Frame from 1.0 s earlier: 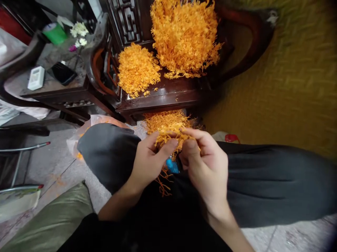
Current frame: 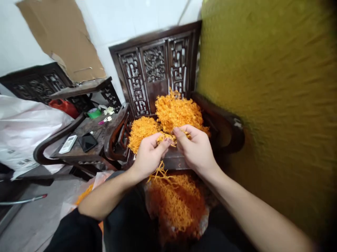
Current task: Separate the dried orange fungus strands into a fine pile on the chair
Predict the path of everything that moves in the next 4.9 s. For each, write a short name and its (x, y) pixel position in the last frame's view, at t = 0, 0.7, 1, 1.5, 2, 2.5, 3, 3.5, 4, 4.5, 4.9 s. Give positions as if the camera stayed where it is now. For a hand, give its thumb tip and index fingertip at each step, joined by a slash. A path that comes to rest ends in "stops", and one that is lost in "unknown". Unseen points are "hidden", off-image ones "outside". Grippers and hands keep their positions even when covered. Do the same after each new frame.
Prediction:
orange fungus sprig: (163, 154) (153, 150) (150, 141) (156, 149) hidden hidden hidden hidden hidden hidden hidden
orange fungus sprig: hidden hidden hidden hidden hidden hidden hidden hidden hidden (198, 111) (195, 96)
left hand: (173, 138)/(164, 150) (169, 146)/(159, 154) (157, 142)/(148, 148) (159, 153)/(155, 156) (172, 173)/(168, 175) (169, 190)/(168, 195) (185, 204)/(184, 191) (182, 126)/(170, 111) (193, 129)/(184, 115) (186, 131)/(183, 116) (192, 129)/(182, 110)
right hand: (178, 120)/(179, 130) (180, 96)/(179, 108) (154, 138)/(152, 141) (156, 149)/(155, 148) (162, 131)/(167, 136) (141, 125)/(139, 119) (159, 115)/(162, 110) (193, 121)/(195, 121) (198, 116)/(198, 110) (195, 112)/(196, 110) (198, 90)/(197, 87)

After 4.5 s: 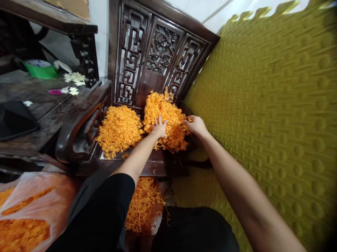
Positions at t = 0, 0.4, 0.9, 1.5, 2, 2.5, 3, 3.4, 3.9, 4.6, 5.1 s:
orange fungus sprig: (186, 122) (196, 108) (298, 59) (153, 170) (143, 186) (151, 167) (148, 167) (146, 166) (139, 171) (145, 167) (142, 168)
left hand: (167, 136)/(168, 120) (173, 136)/(170, 115) (179, 138)/(171, 119) (191, 158)/(183, 142) (157, 160)/(148, 164) (166, 150)/(154, 153) (168, 151)/(154, 150) (157, 138)/(148, 141) (156, 147)/(145, 149) (164, 148)/(149, 149) (162, 149)/(146, 152)
right hand: (185, 123)/(184, 121) (202, 104)/(200, 100) outside (189, 134)/(176, 141) (176, 137)/(174, 142) (160, 154)/(158, 154) (160, 152)/(163, 157) (162, 153)/(164, 155) (169, 156)/(166, 149) (161, 147)/(155, 148) (169, 142)/(167, 147)

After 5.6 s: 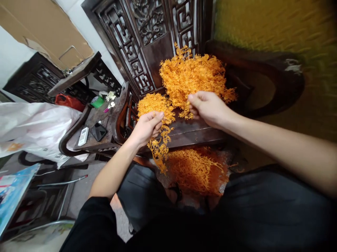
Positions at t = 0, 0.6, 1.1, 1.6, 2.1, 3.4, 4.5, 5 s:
orange fungus sprig: (161, 140) (165, 124) (164, 130) (168, 134) (167, 133) (172, 142) (166, 131) (162, 136)
left hand: (167, 112)/(160, 121) (154, 99)/(160, 105) (167, 113)/(158, 114) (168, 126)/(160, 116) (163, 128)/(151, 121) (171, 112)/(166, 117) (168, 116)/(165, 117) (163, 110)/(157, 115)
right hand: (182, 97)/(185, 105) (159, 119)/(158, 118) (166, 109)/(168, 111) (167, 119)/(168, 121) (183, 96)/(194, 96) (178, 116)/(169, 111) (168, 123)/(166, 119) (170, 112)/(171, 116)

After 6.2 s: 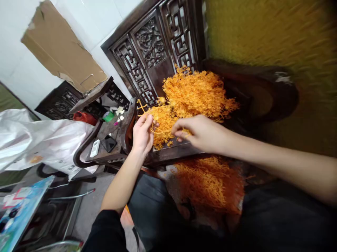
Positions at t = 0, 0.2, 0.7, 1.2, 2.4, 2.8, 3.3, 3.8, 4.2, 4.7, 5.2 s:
orange fungus sprig: (157, 129) (167, 132) (152, 126) (164, 140) (140, 124) (152, 129) (114, 128) (121, 130) (143, 130) (168, 139) (171, 128)
left hand: (151, 110)/(148, 110) (165, 118)/(162, 117) (152, 114)/(147, 115) (165, 126)/(160, 125) (136, 112)/(137, 114) (149, 116)/(149, 117) (101, 120)/(106, 119) (114, 119)/(117, 118) (125, 111)/(133, 110) (173, 127)/(172, 127) (170, 127)/(170, 124)
right hand: (177, 134)/(173, 137) (174, 119)/(170, 119) (170, 141)/(173, 142) (223, 62)/(212, 78) (175, 133)/(190, 140) (159, 127)/(161, 129) (162, 122)/(165, 123) unknown

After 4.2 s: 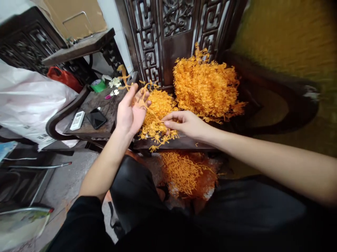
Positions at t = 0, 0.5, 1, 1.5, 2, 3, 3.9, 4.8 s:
orange fungus sprig: (150, 113) (180, 130) (185, 119) (190, 127) (178, 127) (178, 130) (172, 138) (179, 116)
left hand: (134, 81)/(143, 83) (193, 118)/(186, 117) (186, 117)/(185, 113) (199, 123)/(183, 126) (184, 117)/(177, 122) (190, 120)/(185, 125) (187, 118)/(183, 128) (194, 128)/(184, 127)
right hand: (162, 125)/(160, 121) (188, 120)/(184, 121) (199, 108)/(197, 105) (192, 111)/(197, 113) (205, 112)/(202, 111) (185, 122)/(189, 123) (211, 107)/(215, 109) (190, 127)/(192, 131)

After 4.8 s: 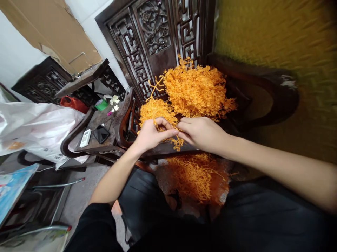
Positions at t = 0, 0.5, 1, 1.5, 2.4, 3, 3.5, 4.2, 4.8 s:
orange fungus sprig: (166, 123) (158, 135) (160, 131) (159, 124) (128, 114) (145, 125) (160, 128) (134, 118) (155, 127)
left hand: (179, 132)/(171, 132) (165, 130)/(154, 130) (166, 118)/(156, 117) (168, 119)/(159, 122) (142, 110)/(135, 116) (147, 112)/(143, 115) (155, 107)/(165, 108) (145, 104)/(147, 108) (172, 121)/(167, 112)
right hand: (177, 131)/(182, 134) (198, 117)/(198, 122) (166, 128)/(171, 131) (171, 115)/(181, 120) (181, 128)/(194, 133) (172, 125)/(176, 130) (175, 119)/(166, 123) (217, 70)/(198, 84) (171, 126)/(169, 123)

